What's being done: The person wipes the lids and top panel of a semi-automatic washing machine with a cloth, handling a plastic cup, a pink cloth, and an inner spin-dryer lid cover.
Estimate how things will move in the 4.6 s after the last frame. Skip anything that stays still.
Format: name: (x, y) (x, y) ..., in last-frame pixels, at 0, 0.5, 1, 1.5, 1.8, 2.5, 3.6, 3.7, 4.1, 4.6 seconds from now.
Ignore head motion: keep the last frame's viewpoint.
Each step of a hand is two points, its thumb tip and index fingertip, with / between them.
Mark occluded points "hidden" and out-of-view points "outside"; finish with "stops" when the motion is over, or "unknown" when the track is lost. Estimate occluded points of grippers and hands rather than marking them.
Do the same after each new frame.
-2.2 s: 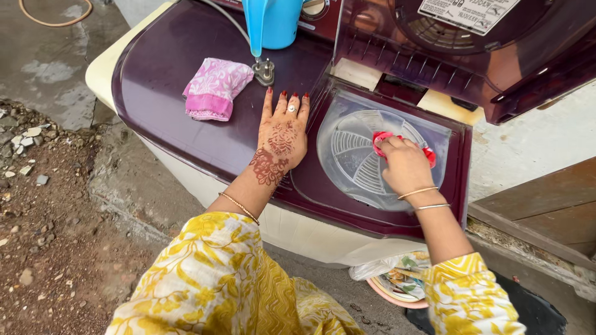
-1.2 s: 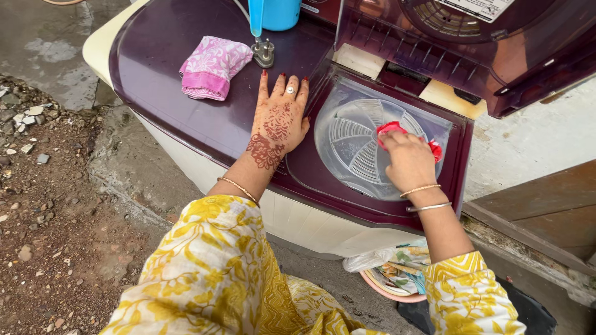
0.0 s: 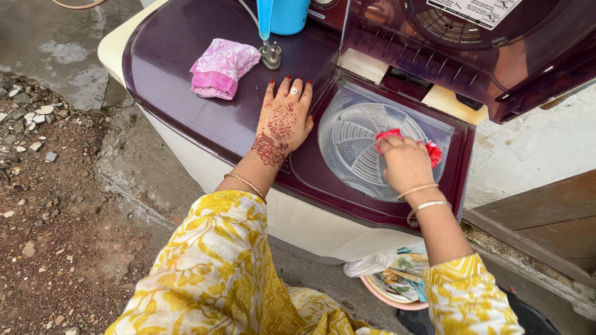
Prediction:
red cloth: (404, 145) (406, 144) (406, 141) (405, 139) (426, 147) (432, 126) (456, 137) (457, 145) (469, 178) (437, 207)
right hand: (392, 166)/(380, 144) (392, 165)/(381, 142) (395, 162)/(381, 139) (394, 158)/(379, 136) (421, 157)/(407, 150) (397, 115)/(402, 114) (436, 143)/(436, 137) (443, 154)/(444, 145) (435, 169)/(438, 172) (407, 195)/(414, 196)

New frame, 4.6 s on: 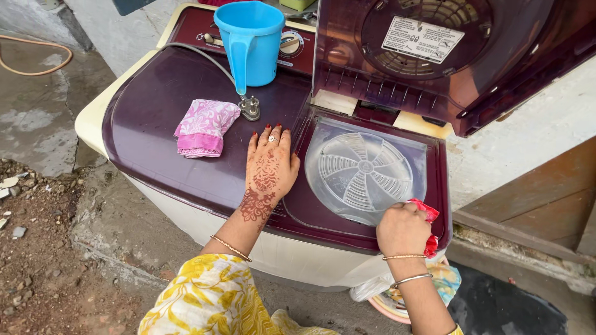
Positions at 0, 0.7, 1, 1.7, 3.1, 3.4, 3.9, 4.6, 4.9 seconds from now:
red cloth: (426, 221) (384, 224) (363, 218) (409, 234) (352, 242) (308, 238) (282, 234) (299, 234) (381, 240)
left hand: (293, 154)/(284, 129) (298, 161)/(294, 135) (299, 166)/(297, 149) (299, 167)/(298, 146) (293, 166)/(292, 143) (293, 168)/(291, 145) (299, 170)/(292, 154) (297, 164)/(290, 155) (296, 164)/(294, 153)
right hand: (397, 215)/(403, 214) (353, 232)/(367, 214) (347, 243)/(349, 217) (403, 264)/(395, 245) (341, 263)/(326, 252) (294, 255)/(282, 244) (257, 251)/(251, 231) (280, 252)/(270, 235) (370, 255)/(364, 239)

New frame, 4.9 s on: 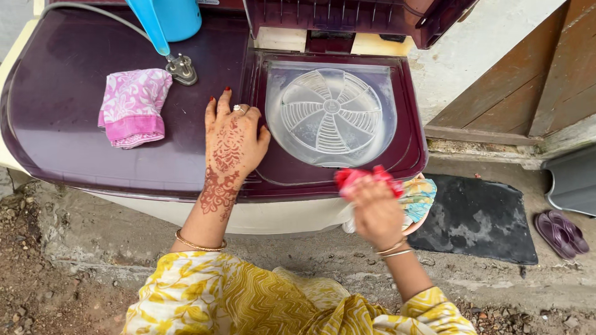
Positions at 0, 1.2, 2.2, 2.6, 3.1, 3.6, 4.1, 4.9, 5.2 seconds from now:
red cloth: (368, 181) (392, 149) (391, 150) (391, 151) (393, 149) (392, 150) (399, 149) (394, 9) outside
clear plastic inner spin-dryer lid: (332, 107) (331, 106) (343, 63) (344, 43) (345, 18) (343, 16) (340, 19) stops
left hand: (261, 127)/(255, 115) (330, 169)/(336, 155) (360, 57)/(364, 53) outside outside (358, 13)/outside (300, 37)/(295, 28) (307, 14)/outside (305, 17)/outside
right hand: (360, 198)/(351, 184) (387, 152)/(388, 145) (394, 144)/(395, 144) (393, 146)/(395, 146) (395, 144)/(395, 144) (395, 145)/(396, 146) (401, 162)/(404, 146) (383, 19)/outside outside

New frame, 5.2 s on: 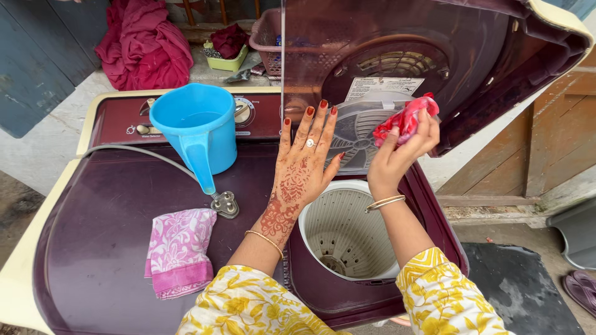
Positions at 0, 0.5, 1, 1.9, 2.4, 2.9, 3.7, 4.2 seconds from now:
red cloth: (407, 120) (409, 122) (366, 131) (424, 129) (398, 116) (418, 143) (392, 170) (370, 186)
left hand: (342, 155)/(333, 111) (343, 153)/(332, 110) (324, 148)/(321, 105) (317, 153)/(321, 106) (336, 153)/(330, 109) (335, 155)/(332, 111) (348, 162)/(343, 117) (346, 161)/(342, 116)
right hand: (395, 129)/(424, 110) (389, 132)/(412, 110) (346, 146)/(345, 116) (405, 146)/(411, 110) (388, 144)/(381, 107) (403, 163)/(423, 129) (390, 167)/(418, 147) (376, 176)/(399, 160)

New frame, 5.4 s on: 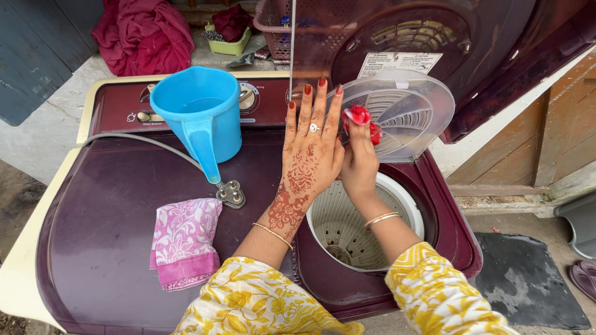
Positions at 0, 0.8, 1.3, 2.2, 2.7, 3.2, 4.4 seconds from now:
red cloth: (361, 124) (381, 128) (367, 135) (372, 137) (369, 139) (383, 113) (380, 137)
left hand: (335, 137)/(337, 88) (332, 139)/(341, 90) (331, 141)/(340, 91) (324, 145)/(342, 95) stops
right hand: (351, 142)/(354, 114) (377, 142)/(367, 126) (370, 141)/(363, 126) (378, 137)/(375, 124) (372, 145)/(367, 127) (388, 119)/(385, 99) (385, 147)/(376, 123)

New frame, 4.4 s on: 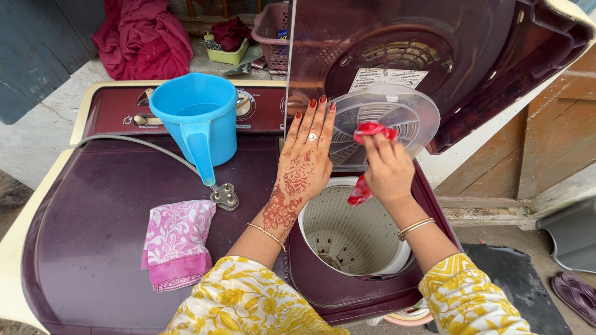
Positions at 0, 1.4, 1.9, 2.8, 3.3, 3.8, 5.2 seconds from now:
red cloth: (372, 147) (363, 135) (367, 146) (361, 147) (357, 141) (350, 148) (368, 151)
right hand: (376, 156)/(368, 134) (359, 152)/(349, 129) (359, 160)/(354, 138) (358, 163)/(354, 139) (355, 152)/(345, 126) (338, 166)/(332, 150) (367, 165)/(360, 148)

